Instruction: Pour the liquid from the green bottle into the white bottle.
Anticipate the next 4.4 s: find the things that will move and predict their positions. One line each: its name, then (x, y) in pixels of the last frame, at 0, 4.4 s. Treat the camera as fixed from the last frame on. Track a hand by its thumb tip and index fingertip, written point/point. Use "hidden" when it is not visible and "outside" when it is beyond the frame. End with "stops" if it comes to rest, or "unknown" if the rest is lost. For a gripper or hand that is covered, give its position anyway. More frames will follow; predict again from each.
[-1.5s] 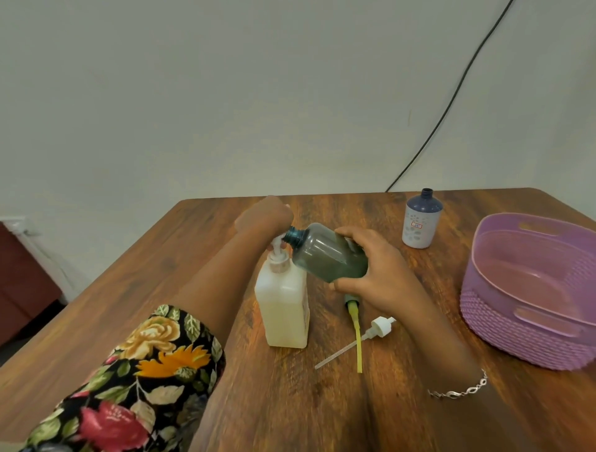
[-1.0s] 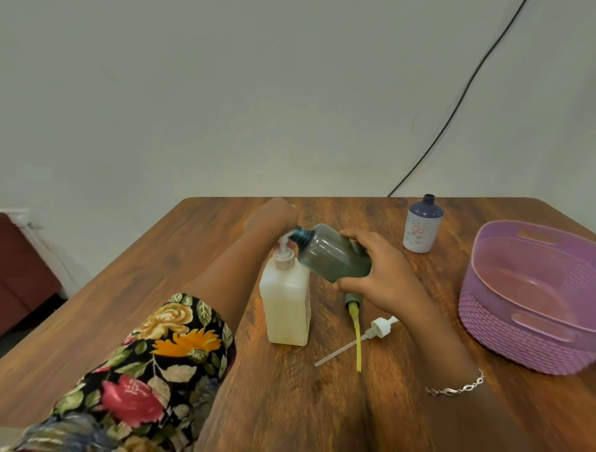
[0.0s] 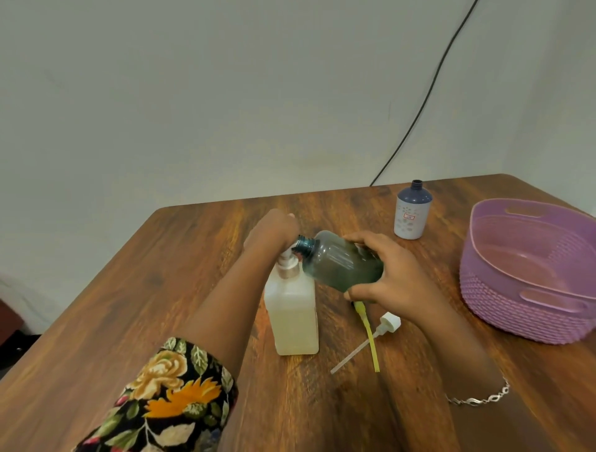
left hand: (290, 218)/(290, 230) (278, 215)/(271, 230)

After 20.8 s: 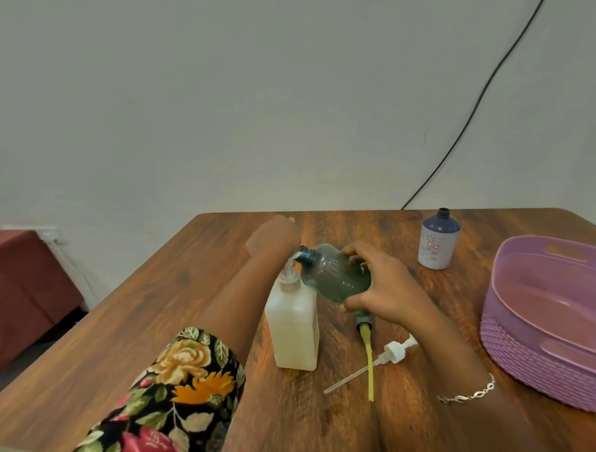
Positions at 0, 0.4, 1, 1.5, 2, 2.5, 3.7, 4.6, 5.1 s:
left hand: (286, 220)/(284, 241) (286, 216)/(283, 236) (280, 228)/(285, 239) (282, 234)/(284, 241) (284, 227)/(288, 237) (279, 225)/(282, 231) (283, 216)/(280, 225) (284, 231)/(281, 242) (282, 235)/(285, 251)

